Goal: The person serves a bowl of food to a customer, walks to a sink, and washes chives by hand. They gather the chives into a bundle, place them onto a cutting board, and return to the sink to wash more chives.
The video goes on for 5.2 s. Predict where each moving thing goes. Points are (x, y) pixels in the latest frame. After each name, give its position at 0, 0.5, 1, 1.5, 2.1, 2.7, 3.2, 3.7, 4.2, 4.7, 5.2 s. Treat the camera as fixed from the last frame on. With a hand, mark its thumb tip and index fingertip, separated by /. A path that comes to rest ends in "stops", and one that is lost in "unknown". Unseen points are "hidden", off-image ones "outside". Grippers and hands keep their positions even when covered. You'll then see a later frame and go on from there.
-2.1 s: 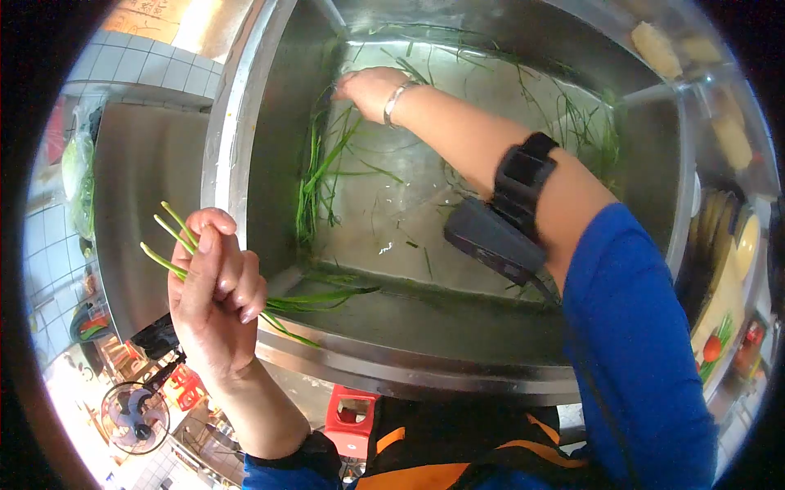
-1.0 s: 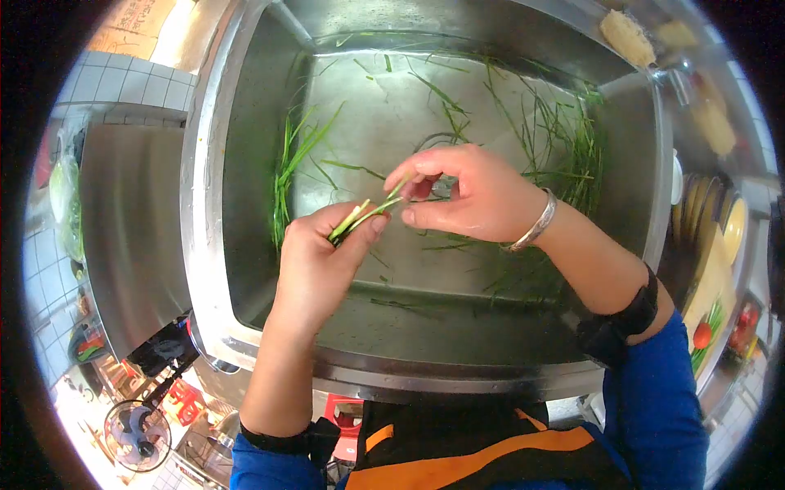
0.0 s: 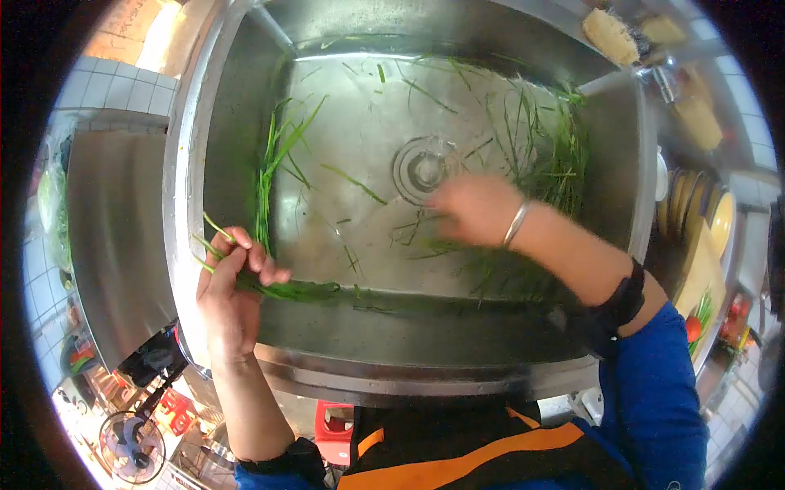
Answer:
bunch of green chives: (258, 282) (234, 299) (253, 287) (327, 250) (320, 255) (303, 257) (291, 251) (277, 241) (209, 266) (198, 264) (219, 280)
left hand: (240, 246)/(246, 236) (214, 249)/(227, 249) (250, 237)/(268, 236) (358, 205)/(359, 200) (359, 222)/(352, 216) (334, 209)/(336, 210) (309, 198)/(311, 192) (243, 164)/(255, 154) (128, 234)/(140, 213) (126, 242)/(134, 234) (149, 238)/(158, 232)
right hand: (453, 226)/(444, 208) (432, 147)/(435, 139) (396, 164)/(401, 160) (372, 188)/(361, 182) (441, 132)/(446, 133) (359, 171)/(355, 181) (401, 142)/(403, 138) (362, 200)/(359, 208) (415, 180)/(407, 184) (422, 180)/(402, 167) (464, 142)/(458, 138)

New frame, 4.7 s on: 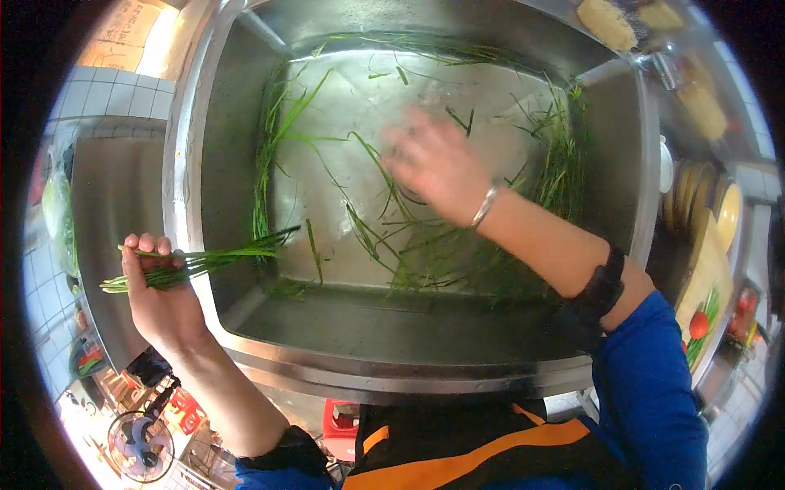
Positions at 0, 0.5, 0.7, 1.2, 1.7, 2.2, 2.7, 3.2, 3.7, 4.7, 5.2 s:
bunch of green chives: (196, 266) (216, 281) (228, 284) (260, 282) (294, 262) (298, 254) (260, 260) (274, 268) (248, 264) (192, 271) (224, 288)
left hand: (127, 247)/(134, 239) (148, 243)/(157, 236) (165, 233)/(175, 209) (226, 213)/(256, 196) (301, 204)/(311, 190) (302, 192)/(305, 190) (257, 200)/(263, 204) (285, 212)/(292, 213) (249, 200)/(251, 199) (139, 241)/(145, 228) (200, 231)/(215, 214)
right hand: (416, 176)/(396, 164) (460, 136)/(455, 132) (475, 110)/(465, 101) (388, 90)/(388, 81) (364, 149)/(358, 160) (346, 217)/(338, 210) (415, 163)/(402, 142) (394, 88)/(391, 71) (333, 216)/(333, 220) (394, 249)/(389, 242) (426, 202)/(424, 197)

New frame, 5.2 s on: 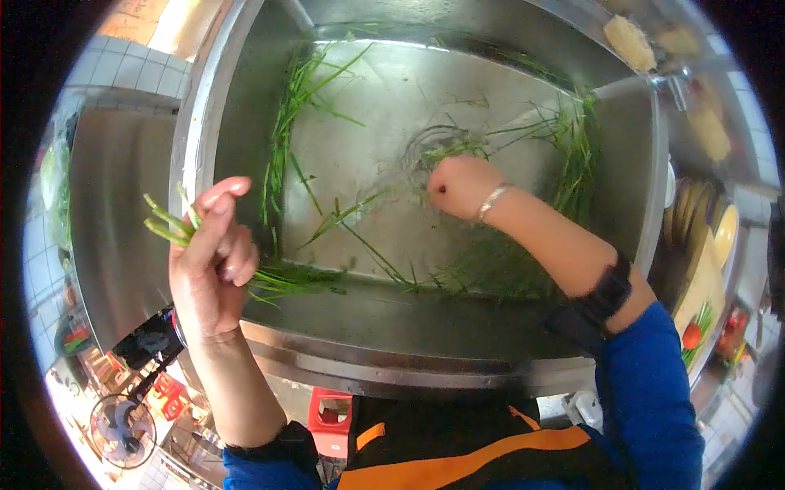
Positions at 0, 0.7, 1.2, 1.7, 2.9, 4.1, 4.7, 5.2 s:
bunch of green chives: (239, 263) (313, 246) (313, 256) (294, 251) (222, 251) (267, 245) (335, 268) (293, 253)
left hand: (219, 197)/(237, 182) (350, 202)/(350, 197) (341, 210)/(348, 211) (319, 203)/(324, 204) (204, 196)/(221, 191) (279, 186)/(288, 188) (370, 271)/(378, 268) (327, 239)/(337, 240)
right hand: (444, 197)/(442, 192) (384, 219)/(407, 216) (368, 204)/(355, 201) (410, 149)/(414, 124) (361, 174)/(350, 181) (394, 282)/(387, 285) (417, 256)/(411, 247) (489, 170)/(504, 158)

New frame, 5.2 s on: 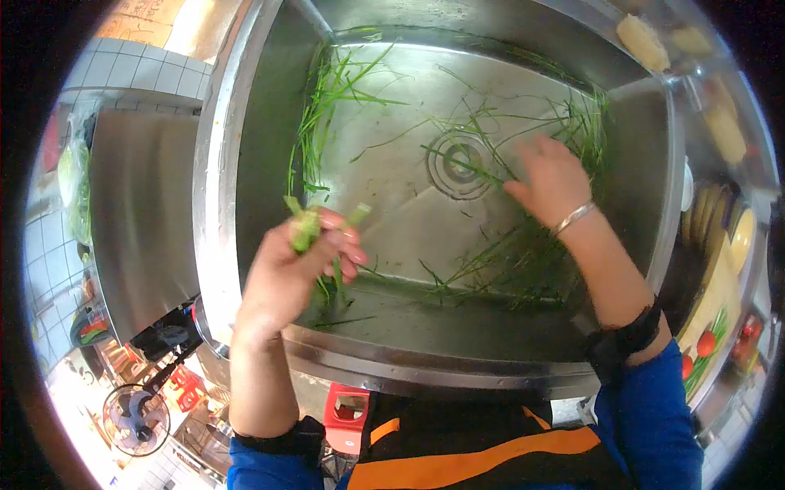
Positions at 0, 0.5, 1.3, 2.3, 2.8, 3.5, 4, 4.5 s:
bunch of green chives: (313, 251) (253, 261) (251, 264) (332, 209) (323, 224) (325, 239) (302, 229) (291, 248)
left hand: (346, 238)/(356, 239) (247, 207)/(259, 198) (237, 206)/(259, 193) (379, 183)/(382, 183) (359, 197)/(366, 200) (355, 200)/(366, 204) (334, 198)/(336, 203) (314, 205)/(321, 211)
right hand: (505, 172)/(519, 160) (423, 226)/(396, 199) (462, 146)/(456, 140) (404, 163)/(383, 139) (451, 113)/(442, 90) (484, 134)/(472, 126) (369, 215)/(370, 222) (351, 233)/(348, 241)

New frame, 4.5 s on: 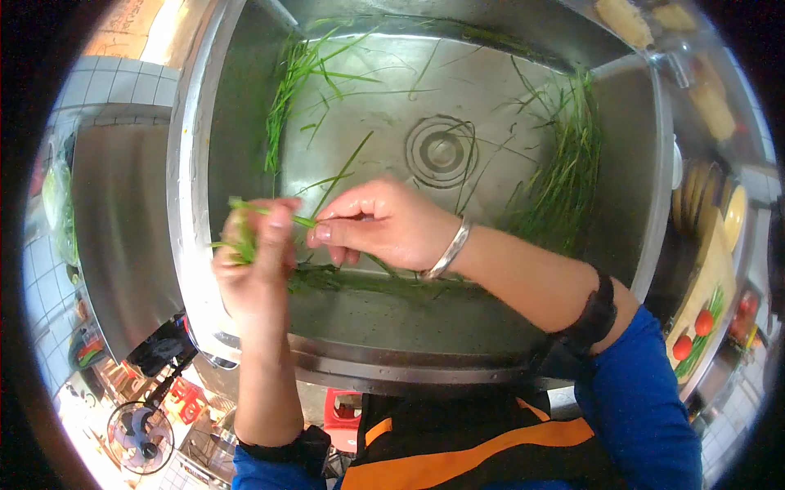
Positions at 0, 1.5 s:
bunch of green chives: (260, 255) (225, 292)
left hand: (279, 207)/(289, 213) (205, 236)/(225, 212)
right hand: (321, 234)/(320, 242) (382, 222)/(383, 218)

